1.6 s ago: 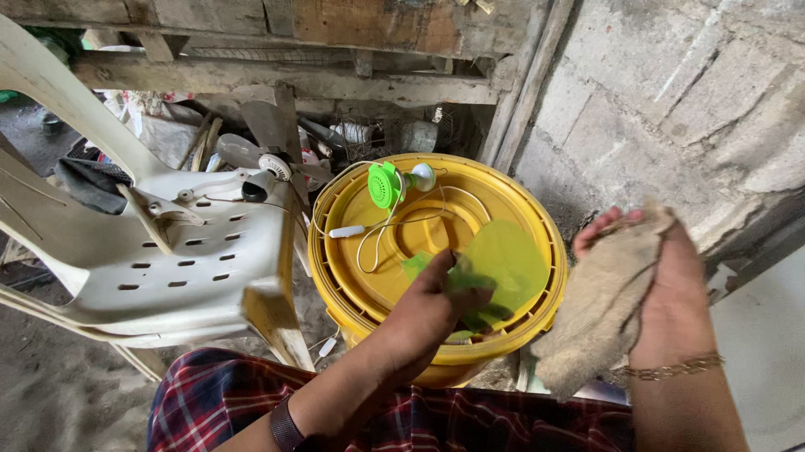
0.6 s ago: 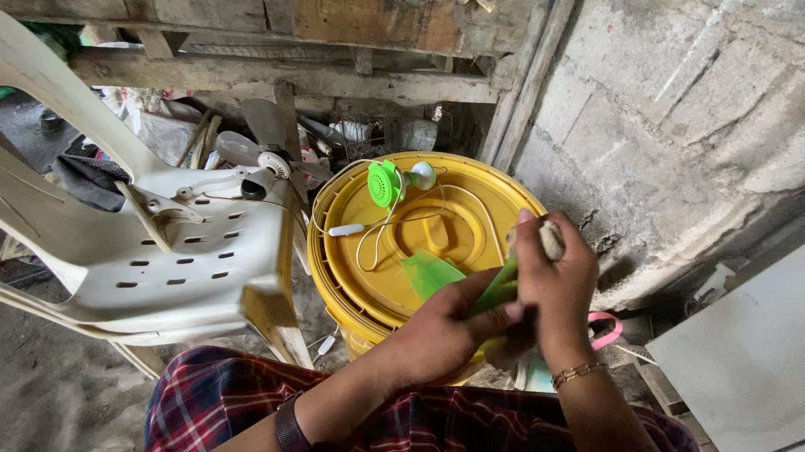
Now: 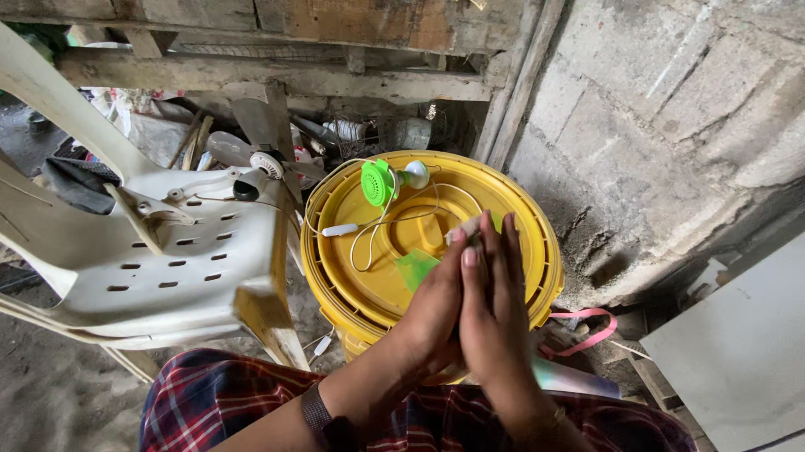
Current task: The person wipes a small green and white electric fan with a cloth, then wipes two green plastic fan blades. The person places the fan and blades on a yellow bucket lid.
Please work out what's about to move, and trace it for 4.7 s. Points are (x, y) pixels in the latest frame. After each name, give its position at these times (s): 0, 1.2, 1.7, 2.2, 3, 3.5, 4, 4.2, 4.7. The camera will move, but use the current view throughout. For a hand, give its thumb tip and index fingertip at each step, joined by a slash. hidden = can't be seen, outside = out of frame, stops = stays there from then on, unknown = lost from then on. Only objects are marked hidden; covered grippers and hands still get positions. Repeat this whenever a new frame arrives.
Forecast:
beige cloth: (468, 234) (492, 310) (476, 338) (482, 322) (447, 335) (497, 333) (486, 288) (446, 319) (454, 321)
translucent green fan blade: (496, 223) (483, 285) (465, 295) (463, 290) (436, 235) (469, 271) (448, 272) (450, 221) (465, 212)
left hand: (456, 234)/(499, 238) (441, 251)/(478, 233) (454, 264)/(502, 274) (478, 281)/(493, 259) (425, 216)/(477, 233) (490, 271)/(485, 268) (413, 228)/(458, 244) (410, 208)/(445, 198) (442, 220)/(493, 223)
right hand: (473, 251)/(487, 210) (496, 225)/(482, 247) (486, 216)/(480, 209) (483, 243)/(476, 251) (464, 246)/(453, 238) (480, 201)/(483, 228) (481, 240)/(475, 249) (422, 267)/(419, 238) (456, 226)/(462, 202)

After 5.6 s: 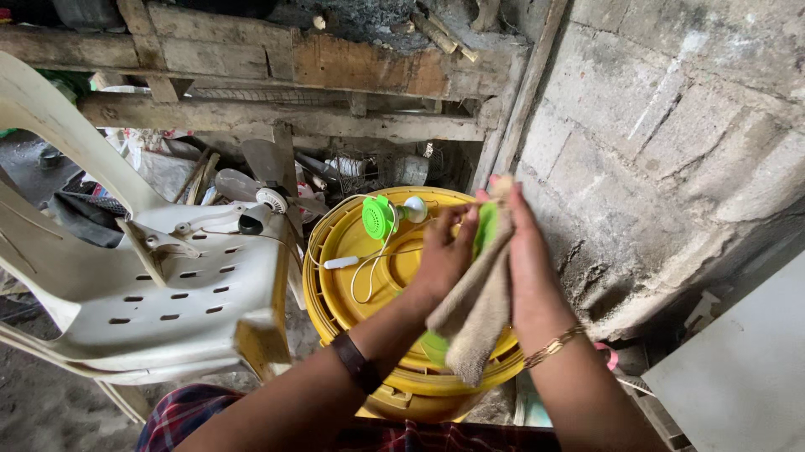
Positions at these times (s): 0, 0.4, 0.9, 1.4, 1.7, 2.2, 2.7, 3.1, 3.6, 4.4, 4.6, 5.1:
beige cloth: (478, 295) (452, 321) (494, 298) (470, 295) (497, 308) (519, 291) (527, 305) (530, 316) (525, 322) (455, 316) (458, 304) (464, 326)
translucent green fan blade: (484, 229) (486, 235) (488, 246) (453, 211) (459, 243) (475, 242) (426, 228) (429, 244) (422, 243) stops
translucent green fan blade: (435, 339) (435, 339) (435, 339) (435, 339) (435, 339) (435, 339) (435, 339) (435, 339) (449, 299) (452, 280) (454, 271) (465, 281)
left hand: (472, 215)/(470, 206) (455, 189)/(495, 217) (501, 252)/(517, 253) (437, 214)/(438, 199) (456, 228)/(458, 211) (465, 245)/(463, 224) (402, 231)/(406, 228) (439, 245)/(424, 242) (424, 308)/(398, 272) (430, 248)/(468, 249) (433, 253)/(466, 256) (441, 250)/(482, 260)
right hand: (519, 191)/(482, 191) (471, 224)/(470, 197) (509, 189)/(505, 224) (477, 207)/(468, 203) (482, 237)/(483, 257) (521, 205)/(510, 236) (575, 241)/(548, 256) (573, 250)/(551, 269) (566, 251)/(553, 264) (456, 241)/(465, 214) (480, 219)/(490, 199) (453, 248)/(467, 224)

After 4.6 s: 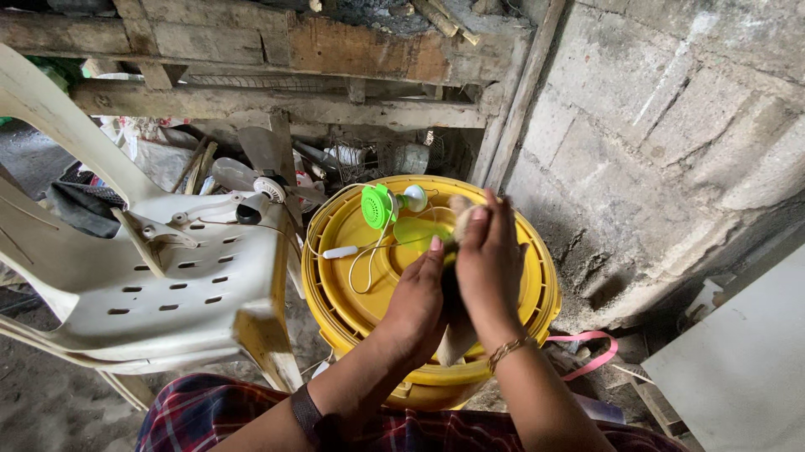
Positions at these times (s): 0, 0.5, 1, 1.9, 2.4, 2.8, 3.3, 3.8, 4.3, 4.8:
beige cloth: (458, 295) (463, 317) (502, 316) (488, 330) (477, 326) (517, 283) (436, 337) (469, 338) (490, 341) (511, 331)
translucent green fan blade: (449, 266) (462, 276) (471, 283) (469, 292) (458, 283) (475, 269) (420, 275) (446, 314) (470, 341) (485, 291)
left hand: (433, 243)/(466, 246) (440, 240)/(482, 250) (467, 265)/(489, 271) (455, 272)/(488, 274) (469, 275)/(495, 269) (448, 260)/(439, 259) (415, 244)/(453, 236) (446, 257)/(492, 266) (477, 271)/(525, 294) (468, 269)/(487, 248)
right hand: (481, 208)/(491, 188) (452, 238)/(467, 213) (513, 204)/(498, 247) (511, 234)/(515, 230) (485, 253)/(485, 243) (513, 231)/(518, 250) (462, 259)/(450, 233) (475, 240)/(479, 224) (487, 249)/(485, 274) (532, 233)/(502, 237)

